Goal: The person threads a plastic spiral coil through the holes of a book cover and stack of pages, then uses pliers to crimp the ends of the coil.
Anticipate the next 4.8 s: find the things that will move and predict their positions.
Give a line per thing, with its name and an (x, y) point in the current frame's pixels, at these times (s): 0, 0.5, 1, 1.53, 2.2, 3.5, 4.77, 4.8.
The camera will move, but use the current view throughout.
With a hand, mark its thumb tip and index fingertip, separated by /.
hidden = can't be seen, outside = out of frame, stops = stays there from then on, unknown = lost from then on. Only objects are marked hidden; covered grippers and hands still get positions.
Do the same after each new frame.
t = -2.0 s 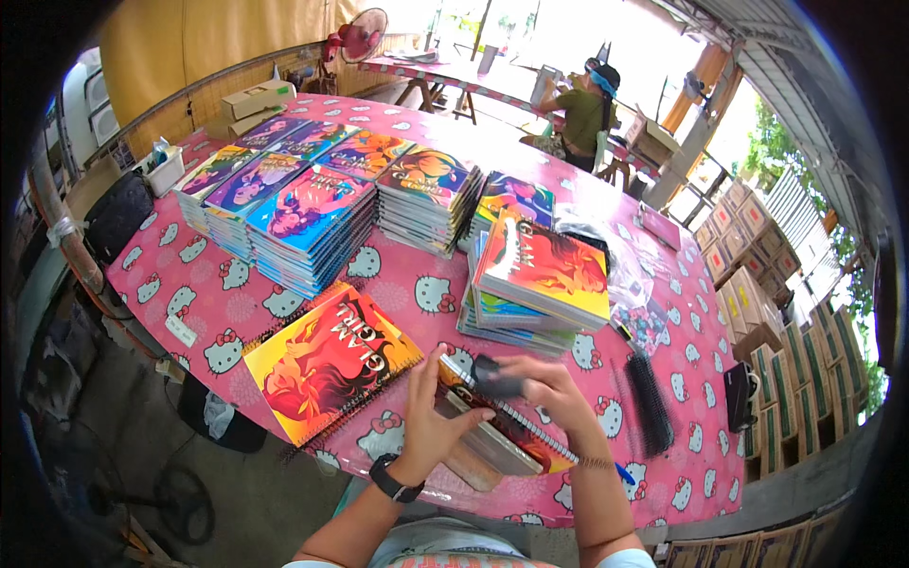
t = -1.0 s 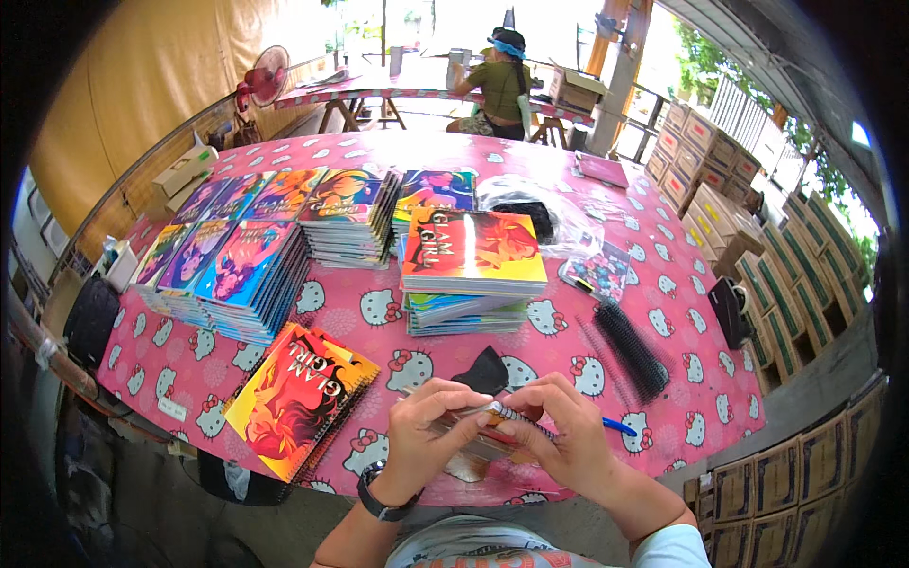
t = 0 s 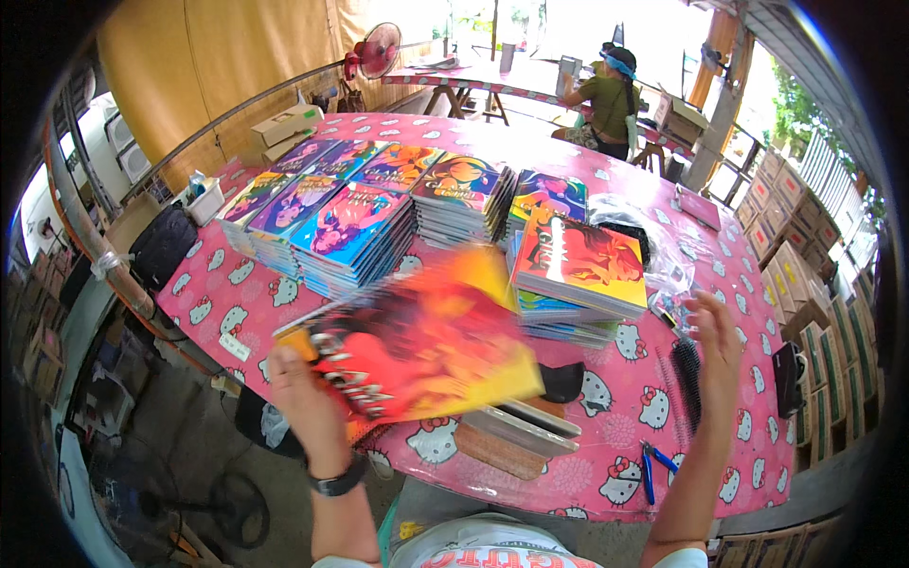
Glam Girl notebook: (415, 345) (368, 361) stops
Glam Girl notebook: (582, 261) (593, 259) (561, 405) (506, 403) (511, 405) (506, 413) (516, 408) (516, 410)
black rubber pad: (562, 382) (562, 382) (562, 382) (562, 382) (562, 382) (562, 382) (597, 453) (595, 435)
black spiral coil: (381, 288) (335, 327) stops
black spiral coil: hidden hidden hidden (667, 371) (624, 442) (603, 481) (620, 493) (612, 491)
left hand: (283, 345)/(305, 341) (286, 365)/(268, 352) (482, 383)/(484, 354) (468, 371)/(461, 345) (581, 453)/(584, 412) (570, 469)/(575, 455) (552, 452)/(553, 424) (550, 451)/(552, 424)
right hand: (701, 313)/(697, 292) (644, 283)/(646, 285) (593, 444)/(610, 422) (669, 378)/(674, 376) (618, 449)/(615, 422) (586, 464)/(585, 429) (635, 454)/(595, 440) (615, 455)/(588, 440)

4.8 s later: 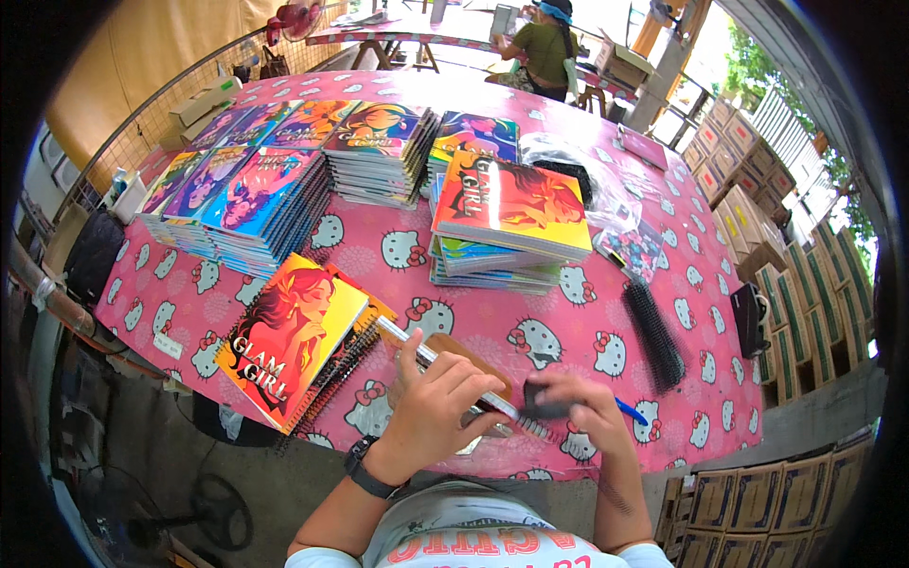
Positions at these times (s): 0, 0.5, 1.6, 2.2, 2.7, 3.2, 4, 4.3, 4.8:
Glam Girl notebook: (454, 376) (460, 382) (469, 373) (453, 379) (455, 378) (467, 385) (466, 385) (475, 391) (483, 390)
black rubber pad: (548, 399) (539, 384) (527, 459) (545, 365) (542, 410) (520, 382) (510, 361) (519, 377) (499, 365)
black spiral coil: (575, 457) (566, 442) (572, 447) (562, 446) (560, 453) (546, 432) (543, 423) (543, 427) (532, 420)
left hand: (500, 418)/(498, 389) (498, 421)/(491, 378) (495, 404)/(513, 380) (517, 427)/(516, 408) (487, 412)/(484, 388) (480, 408)/(484, 362) (451, 378)/(383, 306) (451, 382)/(396, 316) (445, 376)/(404, 318)
right hand: (574, 419)/(542, 401) (558, 392)/(535, 379) (546, 491)/(538, 450) (538, 386)/(552, 358) (565, 429)/(533, 404) (532, 385)/(517, 376) (527, 367)/(507, 358) (531, 381)/(497, 367) (536, 371)/(492, 363)

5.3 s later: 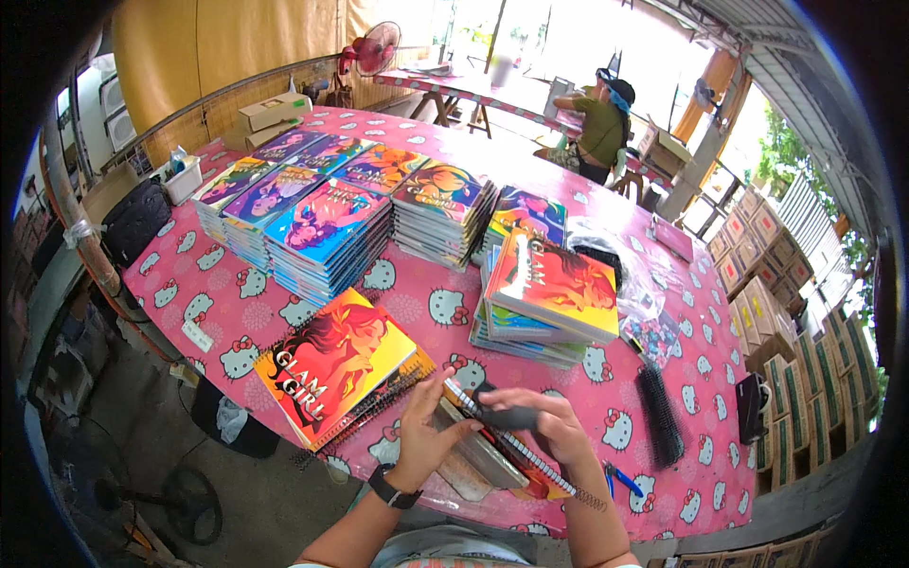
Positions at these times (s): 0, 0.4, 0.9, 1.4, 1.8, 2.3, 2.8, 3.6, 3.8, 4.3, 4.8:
Glam Girl notebook: (508, 443) (512, 444) (560, 464) (564, 473) (569, 489) (433, 396) (315, 357) (318, 372) stops
Glam Girl notebook: (555, 283) (555, 283) (555, 283) (555, 283) (555, 283) (555, 283) (558, 281) (522, 420) (509, 440) (470, 432) (474, 432)
black rubber pad: (506, 412) (513, 406) (525, 404) stops
black spiral coil: (531, 457) (524, 448) (566, 440) (570, 457) (571, 467) (450, 399) (339, 399) (337, 412) (337, 415) (335, 425) (335, 425)
left hand: (478, 425)/(448, 368) (467, 410)/(454, 370) (532, 440)/(537, 420) (537, 448)/(540, 432) (555, 462)/(561, 447) (278, 312)/(313, 315) (380, 411)/(383, 339) (442, 382)/(445, 351) (436, 382)/(441, 358) (437, 377)/(422, 339) (437, 369)/(442, 356)
right hand: (541, 417)/(497, 399) (510, 421)/(509, 396) (551, 460)/(566, 427) (547, 463)/(565, 440) (555, 472)/(572, 451) (663, 382)/(667, 351) (597, 312)/(597, 312) (542, 482)/(552, 461) (527, 492)/(528, 481) (518, 493)/(521, 469) (631, 407)/(638, 411)

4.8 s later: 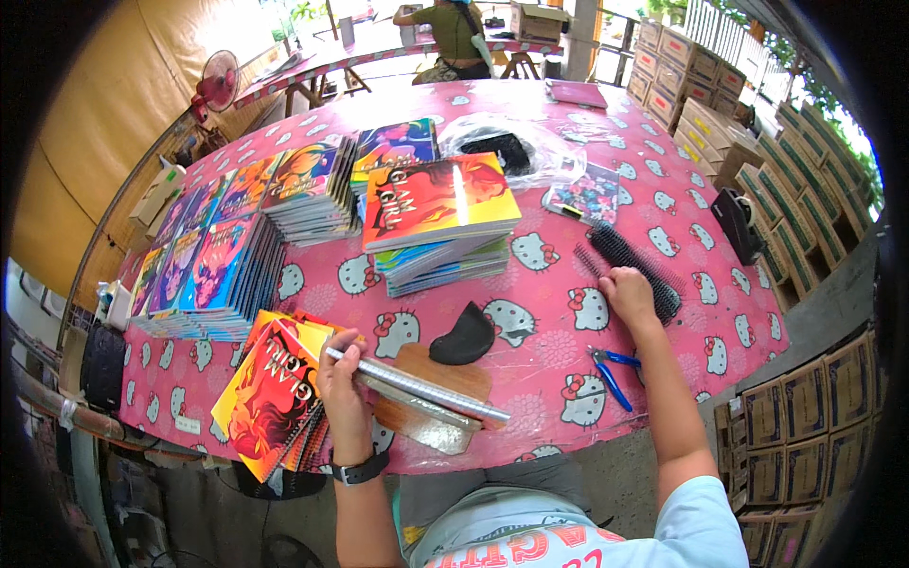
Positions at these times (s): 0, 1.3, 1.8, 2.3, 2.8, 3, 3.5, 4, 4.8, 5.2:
black rubber pad: (464, 337) (464, 337) (464, 337) (464, 337) (464, 337) (458, 340) (497, 369) (525, 388) (499, 397) (524, 416)
black spiral coil: (596, 273) (539, 409) (535, 412) (535, 422) (546, 438) (538, 431) (539, 434) (574, 428) (551, 438) (565, 444)
left hand: (348, 347)/(353, 331) (482, 414)/(484, 401) (481, 416)/(487, 406) (488, 426)/(493, 406) (489, 426)/(490, 409) (490, 422)/(485, 410) (498, 430)/(492, 414) (396, 414)/(360, 375) (461, 414)/(446, 393) (463, 413)/(445, 385)
right hand: (601, 280)/(611, 281) (518, 418)/(510, 398) (523, 416)/(507, 403) (517, 422)/(507, 384) (529, 327)/(532, 297) (457, 360)/(463, 313) (506, 382)/(492, 355) (561, 392)/(516, 371) (528, 413)/(503, 391) (534, 417)/(506, 390)

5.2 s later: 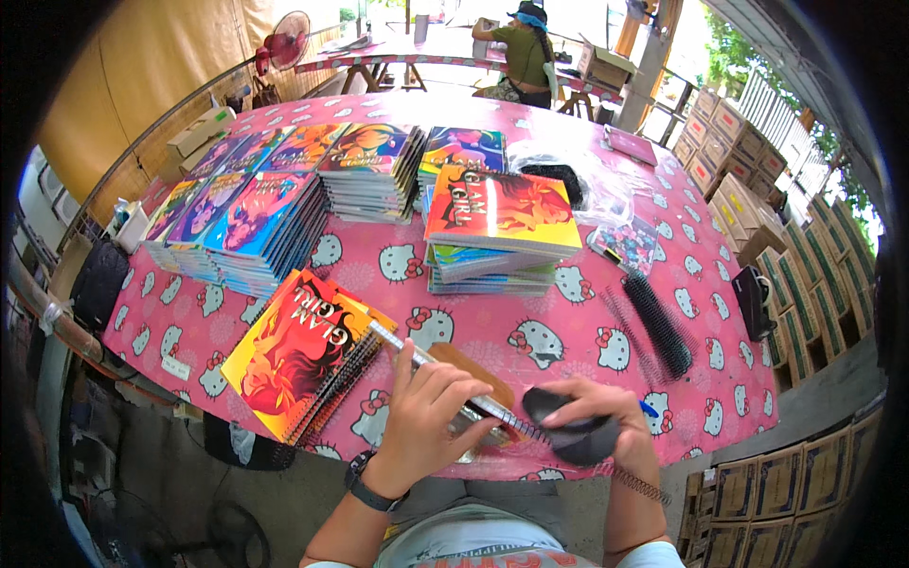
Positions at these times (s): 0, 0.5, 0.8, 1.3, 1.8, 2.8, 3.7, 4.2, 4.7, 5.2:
Glam Girl notebook: (452, 383) (460, 383) (463, 380) (462, 378) (483, 387) (483, 394) (490, 391) stops
black rubber pad: (571, 427) (538, 408) (513, 402) (488, 391) (516, 374) (565, 379) (498, 358) (493, 367) (467, 371) (447, 352)
black spiral coil: (594, 463) (573, 449) (571, 444) (553, 438) (558, 426) (549, 434) (544, 419) (547, 413) (530, 420) (522, 397)
left hand: (493, 421)/(486, 389) (488, 415)/(494, 371) (481, 406)/(456, 344) (469, 392)/(373, 313) (471, 378)/(432, 318) (487, 407)/(488, 393) (466, 387)/(403, 324) (461, 378)/(406, 324) (452, 367)/(412, 314) (450, 369)/(413, 318)
right hand: (574, 432)/(544, 404) (576, 413)/(533, 399) (547, 398)/(515, 383) (528, 403)/(499, 381) (560, 394)/(523, 365) (601, 408)/(573, 367) (534, 360)/(518, 349) (539, 365)/(513, 353) (516, 362)/(497, 348) (497, 348)/(489, 338)

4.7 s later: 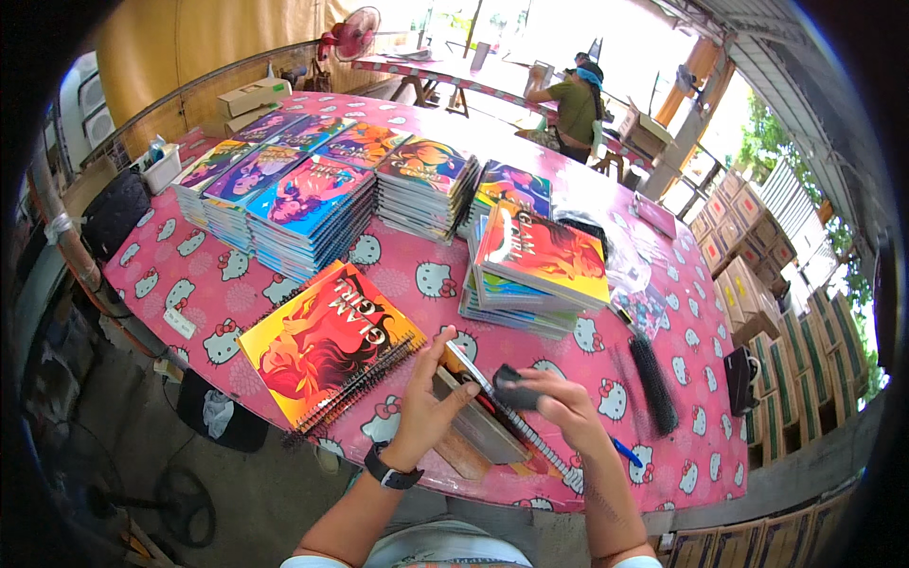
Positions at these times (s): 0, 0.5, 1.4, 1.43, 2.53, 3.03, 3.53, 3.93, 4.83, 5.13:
Glam Girl notebook: (504, 412) (506, 410) (514, 415) (516, 416) (321, 316) (337, 349) (314, 342) (326, 333) stops
pile of spiral-bound notebooks: (361, 385) (361, 385) (361, 385) (361, 385) (361, 385) (341, 384) (336, 392) (347, 383) stops
black rubber pad: (517, 389) (505, 370) (496, 345) stops
wooden book stand: (476, 430) (476, 430) (476, 430) (476, 430) (476, 430) (482, 395) (496, 398) stops
black spiral coil: (540, 447) (536, 425) (528, 417) (529, 418) (287, 258) (305, 297) (286, 295) (294, 289) (292, 296) (295, 286)
left hand: (478, 387)/(450, 330) (475, 389)/(450, 334) (467, 376)/(463, 340) (470, 376)/(468, 344) (244, 315)/(232, 302) (247, 330)/(258, 316) (229, 338)/(251, 325) (228, 327)/(271, 316) (235, 336)/(256, 325) (229, 315)/(260, 313)
right hand: (540, 392)/(520, 378) (525, 377)/(514, 367) (533, 387)/(540, 351) (541, 392)/(546, 353) (560, 406)/(584, 359) (487, 400)/(494, 358) (401, 307)/(391, 300) (425, 310)/(406, 303) (404, 296)/(401, 296) (412, 298)/(410, 301)

